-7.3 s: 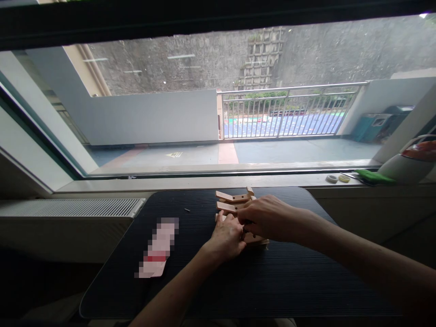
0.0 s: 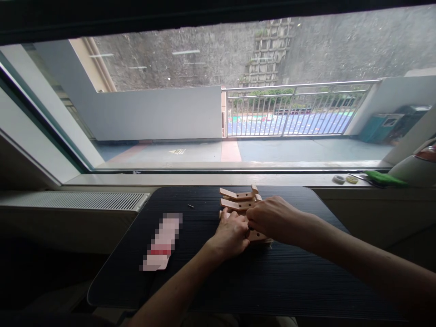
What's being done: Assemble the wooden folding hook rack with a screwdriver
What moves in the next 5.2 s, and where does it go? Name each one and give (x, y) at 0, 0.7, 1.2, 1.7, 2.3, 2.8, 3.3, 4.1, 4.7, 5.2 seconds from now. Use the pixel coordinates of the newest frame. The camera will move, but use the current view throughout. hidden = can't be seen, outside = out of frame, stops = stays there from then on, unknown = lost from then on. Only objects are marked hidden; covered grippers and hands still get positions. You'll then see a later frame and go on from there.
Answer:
small dark screwdriver: hidden (248, 231) (249, 230) (249, 230) (250, 228) (249, 227) hidden hidden hidden (253, 222)

